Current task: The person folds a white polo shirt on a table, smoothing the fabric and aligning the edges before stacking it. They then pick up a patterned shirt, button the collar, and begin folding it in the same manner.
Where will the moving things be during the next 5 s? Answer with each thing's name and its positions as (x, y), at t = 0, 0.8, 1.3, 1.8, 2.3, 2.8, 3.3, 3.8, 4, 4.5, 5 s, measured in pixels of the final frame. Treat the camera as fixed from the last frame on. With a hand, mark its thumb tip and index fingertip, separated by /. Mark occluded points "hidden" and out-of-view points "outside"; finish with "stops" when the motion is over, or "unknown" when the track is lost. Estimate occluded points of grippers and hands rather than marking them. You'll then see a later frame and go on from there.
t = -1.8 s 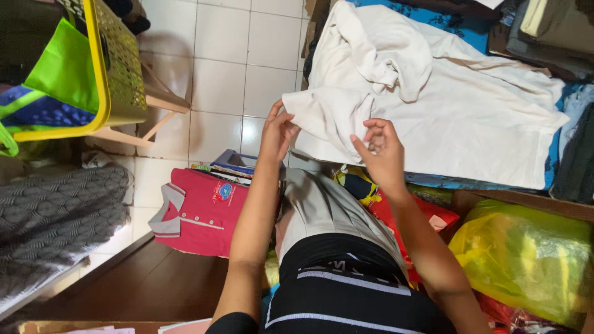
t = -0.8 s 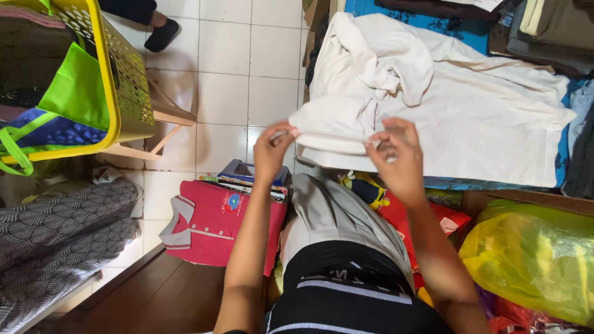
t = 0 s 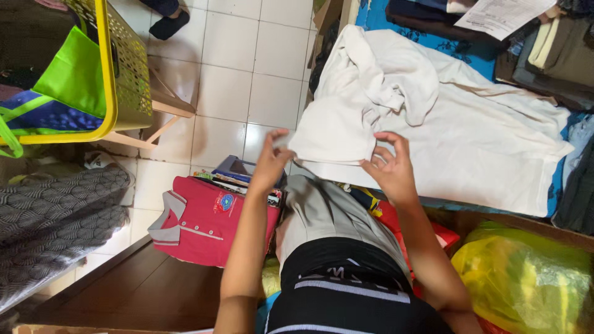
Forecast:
white polo shirt: (429, 125) (430, 118) (434, 119) (420, 127) (402, 128) (404, 131) (447, 142) (438, 140) (443, 137) (454, 135) (464, 135)
left hand: (295, 148)/(286, 124) (303, 115)/(299, 99) (331, 142)/(315, 117) (300, 83)/(297, 77) (294, 84)/(294, 78) (273, 68)/(285, 71) (366, 112)/(374, 90) (386, 122)/(395, 106) (393, 113)/(407, 97) (380, 133)/(398, 120) (418, 87)/(426, 74)
right hand: (359, 160)/(377, 131) (363, 137)/(375, 109) (350, 155)/(354, 123) (381, 99)/(388, 83) (465, 54)/(470, 50) (358, 193)/(343, 176) (443, 155)/(452, 141) (515, 117)/(519, 99) (530, 113)/(531, 97) (536, 183)/(547, 178) (570, 137)/(586, 126)

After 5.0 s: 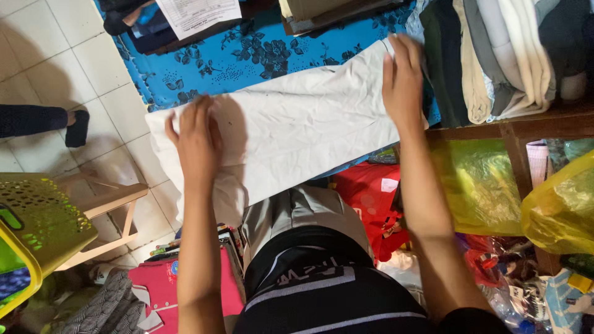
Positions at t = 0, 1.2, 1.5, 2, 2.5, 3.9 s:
white polo shirt: (288, 128) (281, 129) (274, 131) (274, 132) (247, 141) (224, 138)
left hand: (214, 120)/(210, 105) (241, 148)/(227, 127) (163, 185)/(156, 176) (155, 135)/(164, 134) (132, 158)/(141, 151) (140, 157)/(141, 145)
right hand: (382, 61)/(385, 44) (259, 120)/(251, 91) (234, 137)/(222, 114) (212, 135)/(202, 113) (209, 133)/(204, 116) (213, 227)/(193, 223)

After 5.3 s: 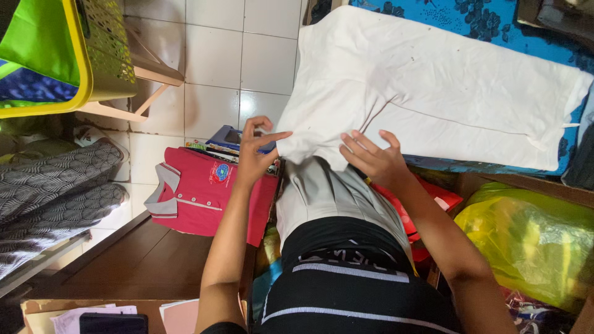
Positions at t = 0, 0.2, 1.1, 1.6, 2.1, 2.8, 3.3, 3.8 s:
white polo shirt: (432, 95) (431, 94) (442, 101) (454, 113) (449, 109) (435, 111) (485, 122) (501, 119)
left hand: (282, 147)/(287, 131) (274, 94)/(286, 97) (294, 71)/(296, 69) (359, 95)/(350, 54) (443, 116)/(452, 81) (417, 112)/(424, 79) (463, 120)/(469, 85) (447, 118)/(458, 104)
right hand: (356, 155)/(343, 149) (366, 126)/(363, 120) (385, 68)/(398, 48) (376, 83)/(384, 53) (496, 117)/(525, 102) (522, 125)/(539, 128) outside unknown

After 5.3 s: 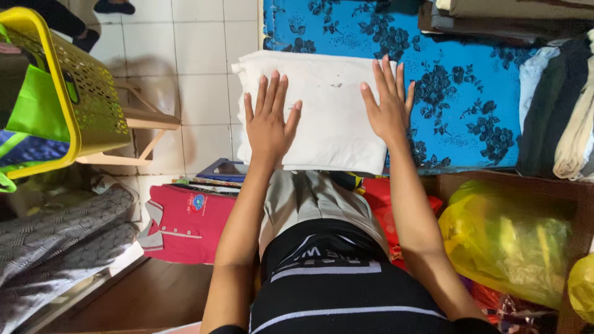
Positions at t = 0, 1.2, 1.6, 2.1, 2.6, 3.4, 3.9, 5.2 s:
white polo shirt: (317, 111) (409, 124) (381, 134) (373, 140) (428, 32) (339, 101) (354, 92) (329, 204)
left hand: (298, 106)/(283, 79) (364, 130)/(365, 99) (377, 161)/(405, 63) (356, 98)/(375, 88) unknown
right hand: (363, 88)/(380, 61) (472, 123)/(504, 104) (395, 175)/(397, 155) (429, 158)/(438, 135) (546, 49)/(559, 20) (369, 185)/(370, 161) (373, 133)/(386, 134) (352, 178)/(342, 155)

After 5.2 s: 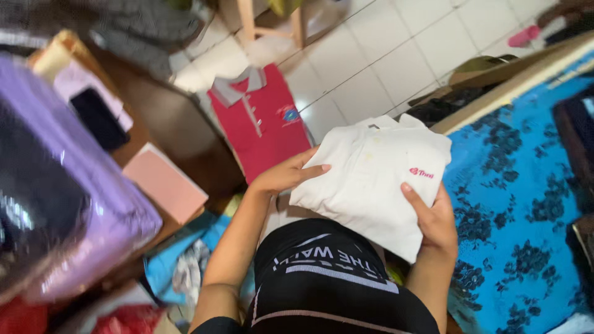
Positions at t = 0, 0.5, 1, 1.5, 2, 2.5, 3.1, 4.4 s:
white polo shirt: (373, 181) (307, 108) (261, 88) (264, 91) (241, 95) (239, 112) stops
left hand: (329, 169)/(336, 147) (269, 116)/(265, 88) (253, 127)/(253, 130) (251, 138)/(241, 131) (245, 159)/(220, 130) (254, 149)/(238, 137) (255, 148)/(240, 134) (246, 151)/(228, 138)
right hand: (404, 187)/(414, 167) (361, 95)/(366, 74) (297, 106)/(301, 96) (302, 110)/(303, 103) (277, 113)/(282, 90) (257, 146)/(253, 131) (257, 147)/(259, 125) (247, 151)/(246, 127)

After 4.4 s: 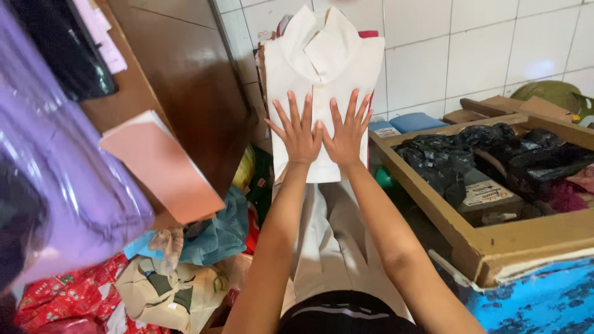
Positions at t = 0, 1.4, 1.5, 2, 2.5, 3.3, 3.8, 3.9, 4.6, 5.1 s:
beige and grey patterned shirt: (170, 245) (170, 245) (170, 245) (170, 245) (170, 245) (344, 213) (327, 249) (299, 254) outside hidden
left hand: (319, 121)/(307, 98) (378, 214)/(377, 183) (377, 222)/(372, 191) (397, 216)/(384, 184) (390, 204)/(361, 172) (393, 227)/(374, 185) (348, 216)/(358, 195) (343, 223)/(355, 201) (371, 227)/(369, 168) outside/(560, 278)
right hand: (319, 124)/(332, 97) (377, 212)/(404, 193) (378, 221)/(401, 200) (398, 215)/(400, 177) (396, 173)/(391, 153) (498, 244)/(476, 218) (510, 252)/(502, 215) (466, 256)/(460, 197) outside unknown

